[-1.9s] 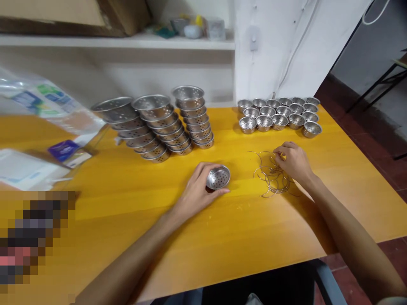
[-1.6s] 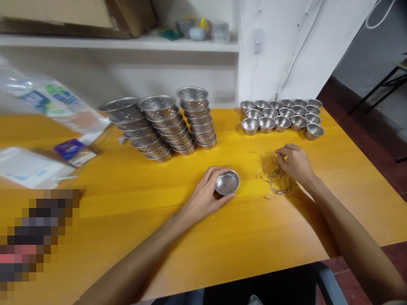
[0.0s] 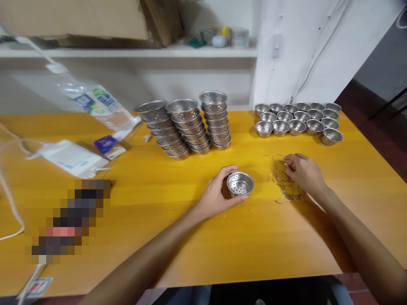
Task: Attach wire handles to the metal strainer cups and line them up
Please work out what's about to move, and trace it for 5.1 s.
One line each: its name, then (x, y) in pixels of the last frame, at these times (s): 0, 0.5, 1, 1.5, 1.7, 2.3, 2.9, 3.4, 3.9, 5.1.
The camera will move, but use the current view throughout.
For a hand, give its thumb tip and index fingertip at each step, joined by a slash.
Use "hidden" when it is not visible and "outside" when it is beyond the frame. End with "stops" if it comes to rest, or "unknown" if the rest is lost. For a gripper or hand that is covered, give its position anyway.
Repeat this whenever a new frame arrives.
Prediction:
perforated steel strainer cup: (240, 184) (243, 187) (246, 195) (247, 195) (247, 205) (251, 206) (251, 205) (253, 198) (243, 187) (236, 187)
curved wire handle: hidden hidden (273, 160) (261, 188) (260, 190) (255, 192) (254, 191) (255, 192) (250, 179) (238, 191)
left hand: (247, 198)/(237, 170) (244, 201)/(240, 172) (243, 206)/(245, 176) (243, 210)/(247, 178) (234, 211)/(249, 187) (240, 207)/(253, 194) (242, 205)/(252, 194) (252, 214)/(251, 192) (249, 203)/(249, 181) (241, 205)/(245, 182)
right hand: (290, 167)/(285, 160) (285, 162)/(282, 165) (275, 166)/(268, 165) (257, 187)/(250, 188) (255, 189)/(250, 190) (253, 193)/(245, 196) (253, 190)/(246, 193) (253, 185)/(254, 186) (255, 180)/(249, 177) (242, 199)/(248, 196)

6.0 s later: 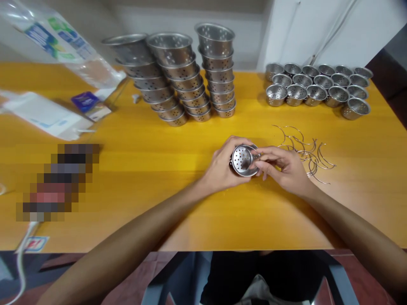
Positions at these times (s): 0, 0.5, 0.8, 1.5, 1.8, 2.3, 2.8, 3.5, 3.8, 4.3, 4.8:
perforated steel strainer cup: (244, 160) (247, 163) (247, 164) (246, 163) (248, 164) (246, 163) (245, 163) (248, 167) (248, 169) (248, 165) (245, 167)
curved wire handle: (253, 158) (255, 157) (255, 158) (255, 159) (256, 160) (251, 163) (254, 161) (256, 162) (254, 162) (252, 157) (248, 165)
left hand: (257, 173)/(251, 147) (259, 172)/(255, 151) (260, 174)/(255, 152) (256, 174)/(251, 153) (261, 175)/(252, 154) (260, 178)/(250, 150) (249, 177)/(252, 147) (254, 180)/(257, 151) (252, 181)/(258, 153) (251, 181)/(254, 145) (249, 187)/(261, 152)
right hand: (255, 165)/(251, 155) (256, 164)/(255, 162) (256, 163)/(255, 162) (257, 164)/(253, 162) (257, 164)/(259, 166) (253, 175)/(255, 174) (248, 171)/(258, 173) (250, 172)/(260, 176) (250, 169)/(259, 175) (252, 165)/(251, 151) (249, 182)/(260, 181)

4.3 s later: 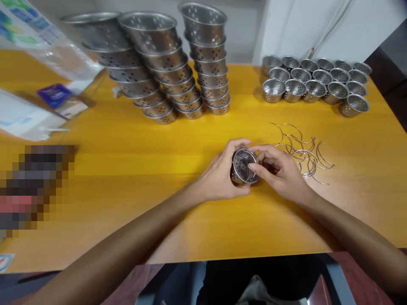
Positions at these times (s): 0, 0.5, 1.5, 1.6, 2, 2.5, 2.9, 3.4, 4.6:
perforated steel strainer cup: (245, 167) (241, 170) (243, 171) (243, 171) (244, 171) (243, 171) (243, 170) (250, 170) (336, 107)
curved wire handle: (249, 158) (245, 167) (246, 172) (246, 172) (246, 172) (245, 171) (247, 172) (253, 167) (338, 107)
left hand: (247, 183)/(251, 146) (246, 190)/(258, 153) (250, 196)/(255, 166) (249, 196)/(254, 166) (249, 197)/(253, 166) (248, 197)/(253, 165) (249, 197)/(253, 165) (257, 190)/(258, 157) (252, 164)/(254, 154)
right hand: (249, 167)/(248, 152) (245, 186)/(257, 184) (249, 184)/(270, 186) (249, 184)/(271, 184) (251, 185)/(273, 184) (251, 184)/(272, 183) (251, 184)/(270, 185) (256, 163)/(257, 156) (341, 106)/(349, 113)

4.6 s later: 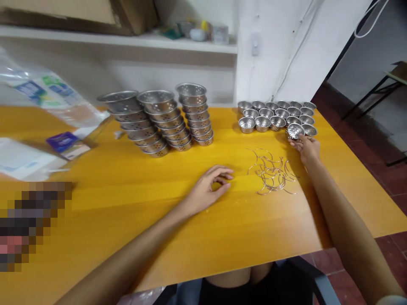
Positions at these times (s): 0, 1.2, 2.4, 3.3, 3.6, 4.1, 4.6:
perforated steel strainer cup: (191, 92) (167, 66) (232, 186) (228, 177) (232, 181) (231, 181) (229, 181)
perforated steel strainer cup: (193, 102) (171, 76) (210, 153) stops
curved wire handle: hidden hidden hidden (271, 156) (244, 165) stops
left hand: (232, 183)/(234, 175) (202, 97)/(198, 98) (236, 200)/(225, 189) (232, 194)/(227, 167) (236, 201)/(232, 166) (238, 196)/(230, 167) (238, 197)/(231, 169)
right hand: (298, 131)/(305, 136) (274, 151)/(272, 148) (275, 157)/(272, 156) (279, 156)/(278, 156) (251, 166)/(252, 167) (253, 166)/(252, 170) (252, 166)/(251, 172)

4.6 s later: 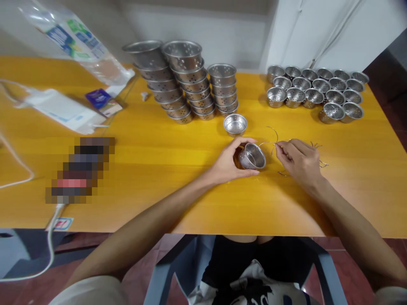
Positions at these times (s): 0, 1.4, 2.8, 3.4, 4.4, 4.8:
perforated steel strainer cup: (252, 157) (249, 161) (246, 160) (244, 161) (316, 109) (315, 110)
curved wire handle: (268, 143) (257, 157) (247, 159) (247, 160) (315, 110) hidden
left hand: (260, 174)/(256, 144) (253, 175)/(255, 153) (250, 178)/(247, 158) (250, 179)/(246, 159) (248, 154)/(251, 139) (247, 155)/(251, 143)
right hand: (279, 145)/(276, 151) (264, 158)/(258, 159) (247, 165)/(259, 170) (247, 166)/(261, 172) (313, 112)/(325, 120) (315, 113)/(321, 118)

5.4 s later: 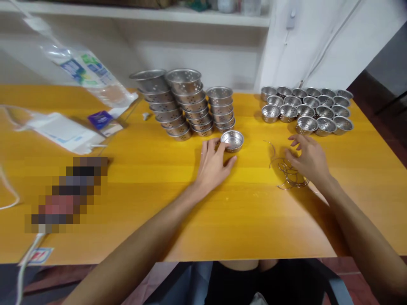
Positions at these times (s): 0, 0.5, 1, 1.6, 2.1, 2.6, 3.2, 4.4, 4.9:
perforated steel strainer cup: (231, 141) (239, 156) (247, 166) (246, 166) (250, 172) (251, 175) (250, 172) (244, 175) (241, 183)
curved wire handle: hidden (264, 157) (269, 162) (268, 149) (259, 159) (259, 158) (259, 158) (251, 172) (247, 185)
left hand: (233, 158)/(229, 147) (246, 167)/(229, 144) (251, 176)/(243, 148) (247, 176)/(246, 153) (251, 187)/(253, 159) (252, 188)/(251, 158) (251, 185)/(245, 162) (253, 193)/(250, 172) (247, 204)/(250, 184)
right hand: (286, 150)/(287, 140) (276, 159)/(273, 162) (282, 167)/(280, 168) (277, 155)/(276, 157) (267, 163)/(263, 167) (269, 163)/(264, 168) (269, 163)/(266, 166) (252, 179)/(255, 180) (246, 196)/(257, 194)

